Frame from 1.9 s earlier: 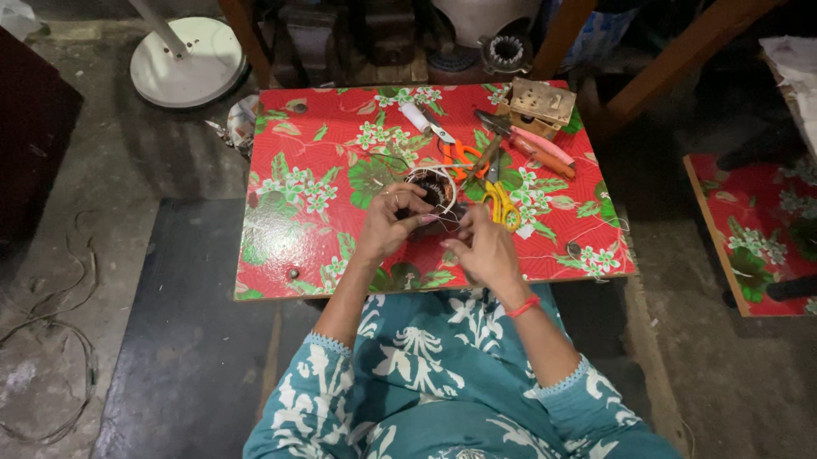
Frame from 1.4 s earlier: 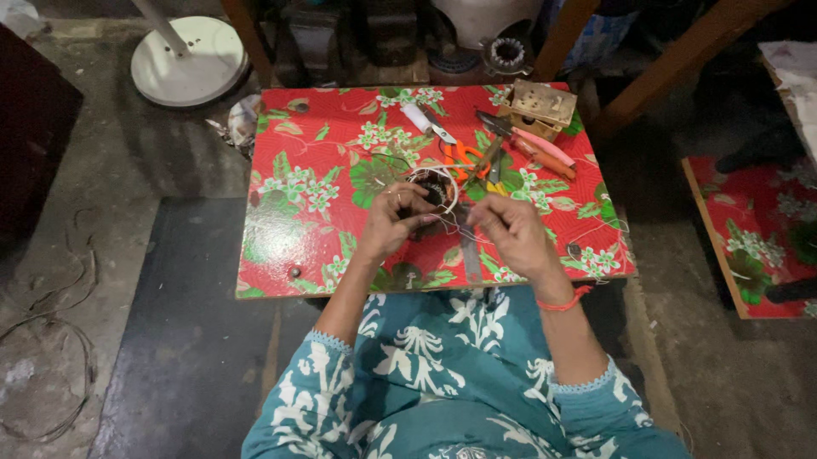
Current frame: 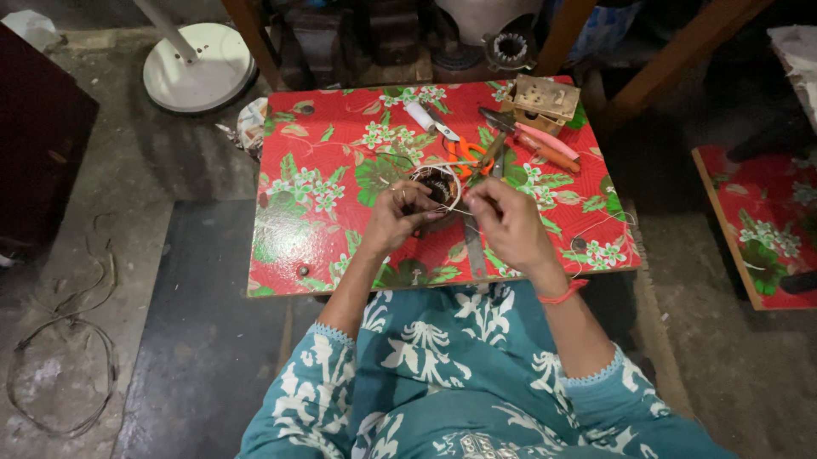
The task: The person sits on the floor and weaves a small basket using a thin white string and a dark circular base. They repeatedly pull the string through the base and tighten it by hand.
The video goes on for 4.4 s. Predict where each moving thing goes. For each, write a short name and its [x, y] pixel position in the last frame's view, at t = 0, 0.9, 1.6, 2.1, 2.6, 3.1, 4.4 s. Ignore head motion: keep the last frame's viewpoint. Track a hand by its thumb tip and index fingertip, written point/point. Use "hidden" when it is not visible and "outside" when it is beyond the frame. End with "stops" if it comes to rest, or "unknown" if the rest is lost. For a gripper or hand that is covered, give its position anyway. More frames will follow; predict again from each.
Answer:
right hand: [470, 200]/[469, 200] [454, 215]/[461, 222] [459, 220]/[464, 218] [452, 218]/[453, 220] [449, 218]/[453, 217] [449, 219]/[454, 218] [446, 227]/[454, 239]

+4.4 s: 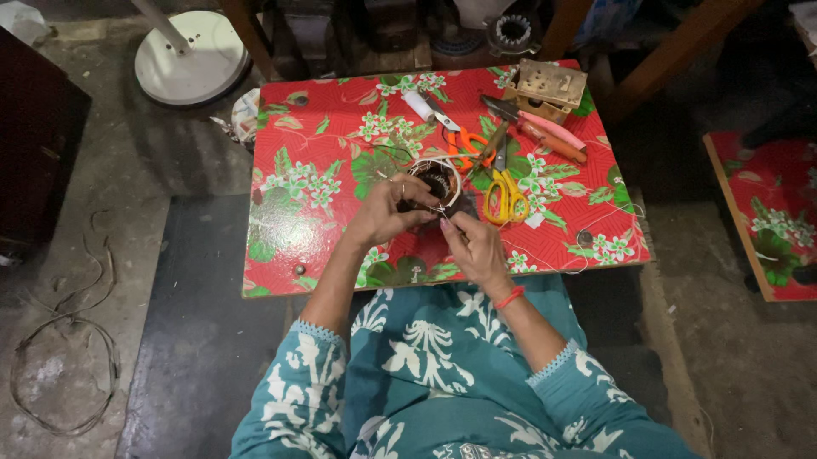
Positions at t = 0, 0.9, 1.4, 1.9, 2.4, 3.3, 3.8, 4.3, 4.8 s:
thin white string: [443, 213] [448, 212] [446, 208] [443, 226] [443, 216] [436, 237] [438, 233] [443, 211] [447, 211]
right hand: [444, 223]/[453, 235] [457, 208]/[458, 213] [450, 207]/[452, 213] [446, 238]/[450, 246] [456, 219]/[452, 230] [435, 250]/[440, 253] [441, 246]/[447, 236] [466, 210]/[448, 200] [465, 202]/[452, 199]

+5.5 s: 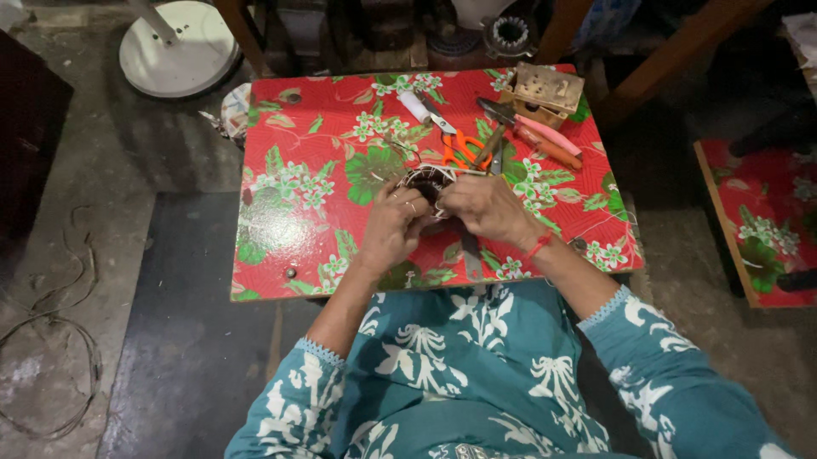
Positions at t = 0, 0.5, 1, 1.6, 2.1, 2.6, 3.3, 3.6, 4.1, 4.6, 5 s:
thin white string: [440, 214] [460, 240] [459, 260] [484, 246] [471, 234] [460, 238] [470, 244] [470, 246] [470, 245] [473, 248] [452, 237]
right hand: [455, 211]/[443, 204] [490, 240]/[488, 237] [475, 343]/[480, 323] [545, 229]/[567, 239] [502, 233]/[506, 215] [507, 252]/[502, 237] [549, 205]/[553, 203] [542, 217]/[546, 216] [538, 211]/[546, 203] [532, 203]/[538, 205] [471, 235]/[482, 231]

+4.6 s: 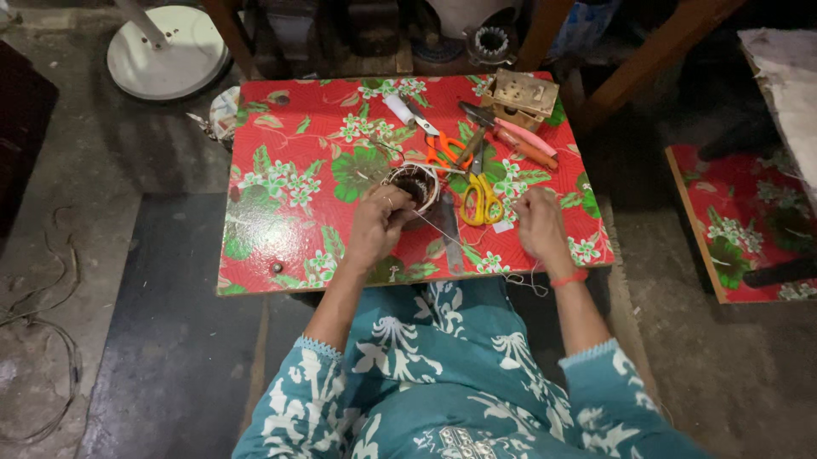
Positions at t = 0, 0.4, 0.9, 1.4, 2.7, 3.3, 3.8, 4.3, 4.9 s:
thin white string: [460, 244] [440, 232] [435, 230] [435, 228] [439, 225] [427, 219] [425, 219] [448, 234] [497, 184]
right hand: [515, 200]/[521, 203] [458, 230]/[468, 226] [450, 241]/[456, 237] [451, 237]/[456, 234] [442, 218]/[451, 213] [435, 217]/[440, 183] [424, 223]/[419, 198] [430, 205]/[418, 188] [643, 175]/[633, 140]

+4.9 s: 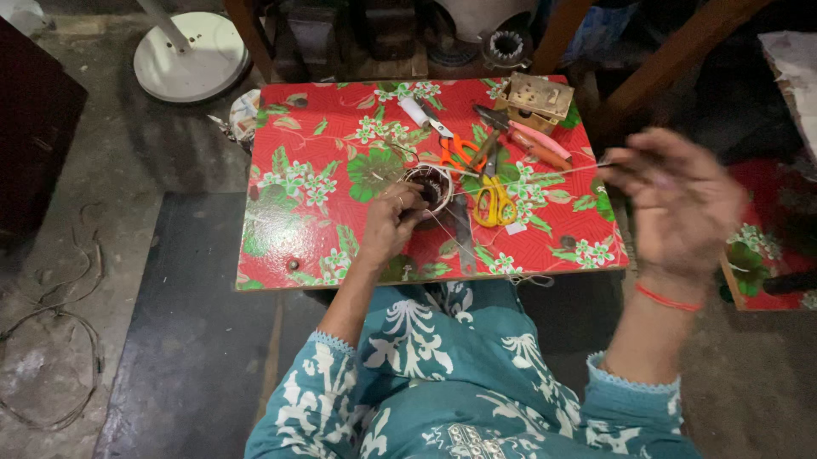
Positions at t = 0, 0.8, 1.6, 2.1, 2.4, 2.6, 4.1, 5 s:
thin white string: [511, 182] [440, 224] [436, 234] [566, 187] [610, 232] [638, 261] [491, 243] [432, 229]
right hand: [658, 174]/[649, 139] [439, 245]/[445, 211] [439, 230]/[436, 218] [731, 180]/[673, 175] unknown

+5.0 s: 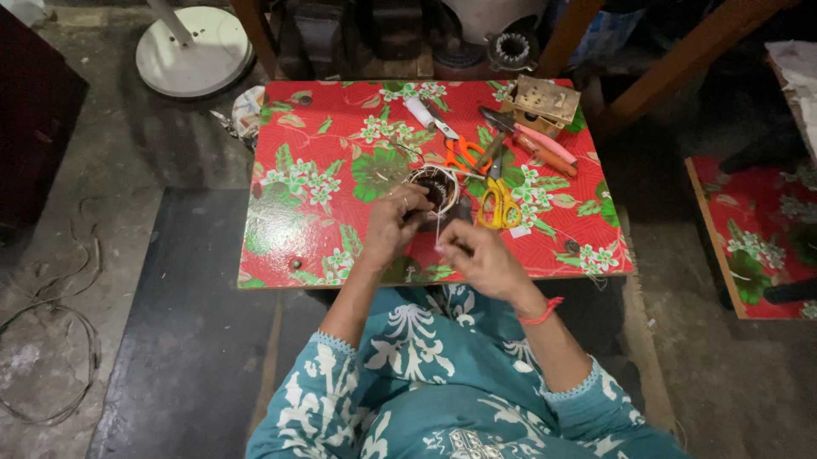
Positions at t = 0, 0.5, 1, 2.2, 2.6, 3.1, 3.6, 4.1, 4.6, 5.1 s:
thin white string: [438, 231] [440, 217] [443, 218] [440, 213] [445, 224] [444, 214] [444, 217] [447, 225] [443, 226] [464, 216]
left hand: [427, 217]/[428, 206] [420, 218]/[425, 207] [435, 221]/[432, 204] [430, 218]/[435, 209] [426, 219]/[435, 210] [426, 221]/[431, 214] [427, 224]/[433, 213] [428, 221]/[434, 212] [438, 223]/[444, 213] [436, 219]/[444, 217]
right hand: [442, 249]/[446, 249] [450, 216]/[449, 225] [451, 220]/[452, 219] [441, 209]/[445, 214] [449, 238]/[450, 235] [451, 212]/[451, 213] [445, 222]/[447, 228] [451, 236]/[451, 239] [444, 241]/[443, 244] [483, 210]/[482, 196]

